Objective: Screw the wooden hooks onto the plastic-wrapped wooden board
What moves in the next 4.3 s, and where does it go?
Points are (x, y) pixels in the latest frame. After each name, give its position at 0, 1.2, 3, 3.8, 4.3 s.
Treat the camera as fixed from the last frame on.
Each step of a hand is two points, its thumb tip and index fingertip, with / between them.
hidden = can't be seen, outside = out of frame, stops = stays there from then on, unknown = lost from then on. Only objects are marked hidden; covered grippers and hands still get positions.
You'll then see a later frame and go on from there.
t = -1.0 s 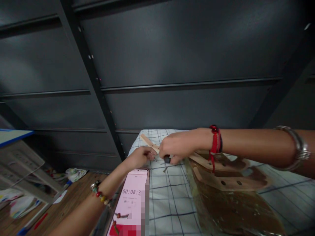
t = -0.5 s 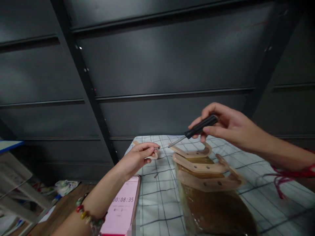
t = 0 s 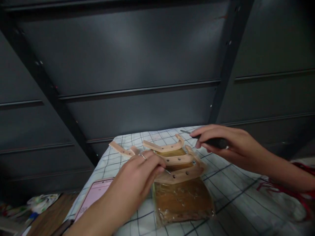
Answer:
black-handled screwdriver: (209, 141) (218, 168) (258, 84) (222, 122) (211, 132)
small metal screw: (167, 172) hidden (163, 123) (173, 154) (171, 161)
left hand: (159, 167)/(162, 173) (151, 180)/(150, 168) (161, 124)/(165, 126) (170, 157)/(173, 161) (168, 164)/(173, 165)
right hand: (205, 145)/(197, 144) (203, 176)/(199, 170) (253, 70)/(237, 81) (226, 121)/(218, 121) (208, 133)/(205, 131)

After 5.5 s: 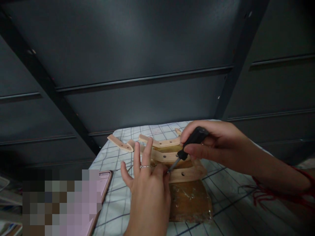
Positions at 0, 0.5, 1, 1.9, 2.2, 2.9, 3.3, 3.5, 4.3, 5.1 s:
black-handled screwdriver: (189, 146) (185, 146) (179, 146) (176, 145) (175, 145) (173, 144) (173, 144) (172, 143) (168, 143) (167, 145)
left hand: (159, 172)/(167, 171) (162, 172)/(168, 174) (152, 173)/(140, 151) (153, 172)/(141, 159) (153, 172)/(144, 160) (161, 172)/(165, 172) (160, 174)/(164, 167) (160, 174)/(164, 166) (162, 175)/(167, 168) (162, 176)/(168, 173)
right hand: (180, 148)/(182, 148) (175, 152)/(182, 154) (168, 152)/(176, 155) (164, 148)/(173, 154) (162, 148)/(171, 154) (159, 146)/(168, 152) (159, 149)/(165, 150) (158, 148)/(164, 149) (156, 148)/(162, 150) (156, 150)/(161, 152)

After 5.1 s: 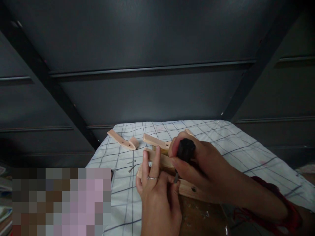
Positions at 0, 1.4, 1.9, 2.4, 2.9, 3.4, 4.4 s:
black-handled screwdriver: (185, 153) (190, 154) (194, 156) (190, 157) (186, 157) (189, 159) (195, 160)
left hand: (169, 182)/(175, 179) (165, 184)/(169, 168) (162, 182)/(165, 158) (167, 180)/(165, 157) (167, 181)/(165, 156) (167, 181)/(165, 156) (170, 181)/(169, 157)
right hand: (169, 158)/(176, 162) (176, 162)/(179, 157) (174, 168)/(172, 148) (180, 163)/(173, 146) (189, 156)/(173, 142) (190, 163)/(182, 149) (202, 157)/(187, 150)

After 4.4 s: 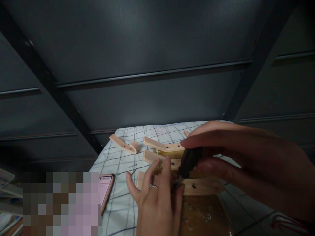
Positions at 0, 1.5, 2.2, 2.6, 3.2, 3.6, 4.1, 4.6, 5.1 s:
black-handled screwdriver: (189, 162) (198, 164) (193, 164) (188, 164) (192, 165) (193, 168) (198, 174) (193, 168) (190, 165)
right hand: (195, 158)/(181, 152) (191, 163)/(203, 160) (184, 167)/(198, 160) (195, 162)/(191, 161) (190, 163)/(189, 159) (187, 181)/(201, 169) (188, 184)/(207, 176) (183, 176)/(182, 164) (176, 170)/(180, 161)

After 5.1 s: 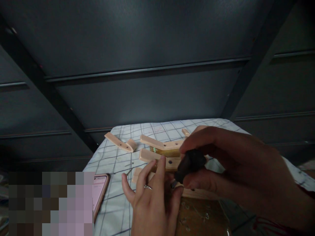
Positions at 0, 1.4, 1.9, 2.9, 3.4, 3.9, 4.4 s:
black-handled screwdriver: (188, 165) (190, 165) (192, 161) (186, 163) (195, 169) (189, 173) (197, 166)
right hand: (173, 171)/(177, 161) (189, 167)/(170, 154) (184, 161)/(185, 156) (187, 161)/(176, 152) (187, 170)/(214, 170) unknown

